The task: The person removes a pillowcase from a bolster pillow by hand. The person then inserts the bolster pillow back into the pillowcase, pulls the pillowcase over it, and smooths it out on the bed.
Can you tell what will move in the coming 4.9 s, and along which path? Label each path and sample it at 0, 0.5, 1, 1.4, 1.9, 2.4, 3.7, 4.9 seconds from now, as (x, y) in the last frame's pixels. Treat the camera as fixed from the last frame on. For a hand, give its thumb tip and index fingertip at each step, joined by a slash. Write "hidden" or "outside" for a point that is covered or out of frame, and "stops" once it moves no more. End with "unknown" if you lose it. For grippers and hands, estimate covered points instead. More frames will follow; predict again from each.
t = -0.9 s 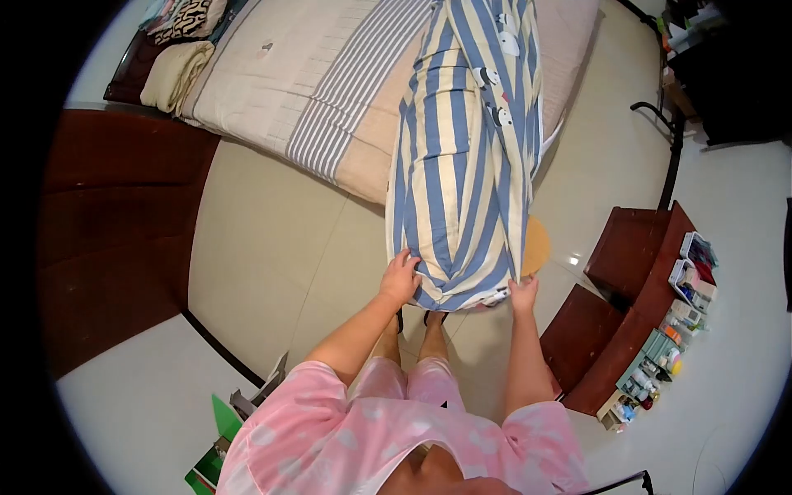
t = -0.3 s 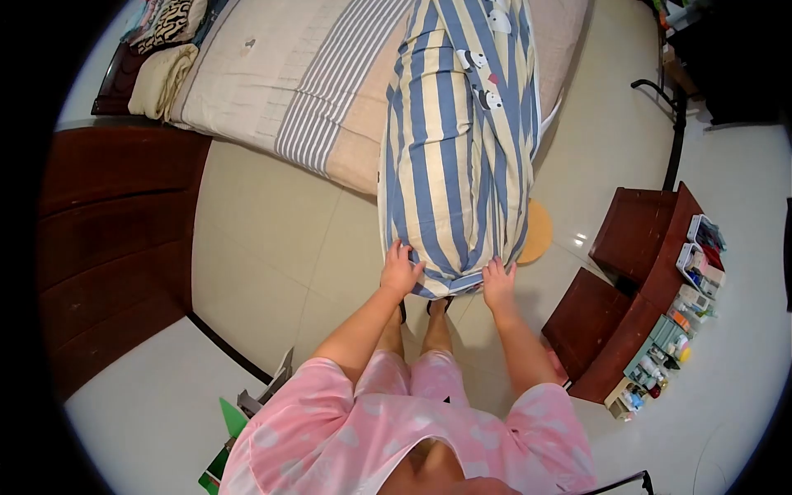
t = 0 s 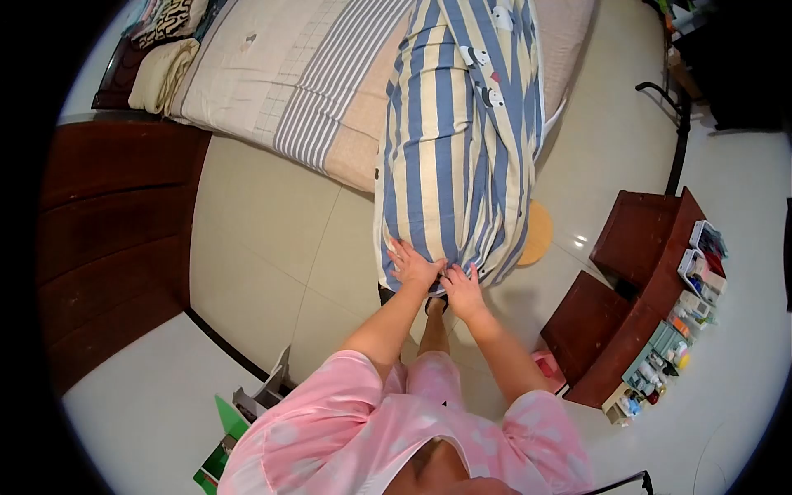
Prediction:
blue and cream striped bedding: (462, 129) (454, 129) (446, 95) (447, 85) (431, 54) (452, 48) (459, 69) (437, 120)
left hand: (442, 261)/(400, 241) (360, 247)/(361, 231) (320, 219)/(323, 208) (323, 226)/(329, 218) (361, 141)/(354, 103) (421, 118)/(411, 78) (420, 121)/(407, 83) (350, 176)/(341, 167)
right hand: (449, 288)/(445, 278) (459, 281)/(452, 267) (459, 227)/(456, 214) (466, 170)/(468, 162) (415, 117)/(406, 95) (450, 60)/(436, 43) (404, 162)/(416, 140) (385, 250)/(388, 242)

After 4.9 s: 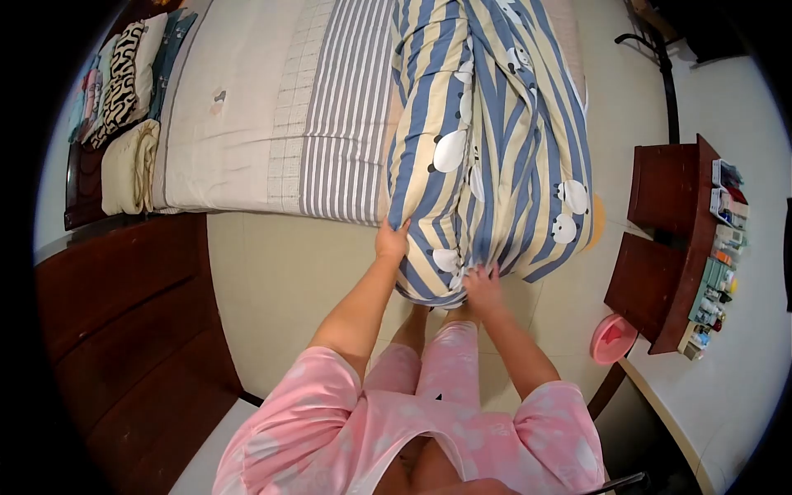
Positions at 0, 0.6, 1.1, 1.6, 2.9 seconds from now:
blue and cream striped bedding: (483, 136) (463, 117) (450, 80) (451, 38) outside
left hand: (409, 222)/(392, 215) (338, 216)/(337, 213) (368, 181)/(343, 150) (402, 112)/(400, 70) outside
right hand: (470, 287)/(470, 278) (475, 276)/(464, 261) (451, 209)/(435, 187) (449, 93)/(433, 72) outside

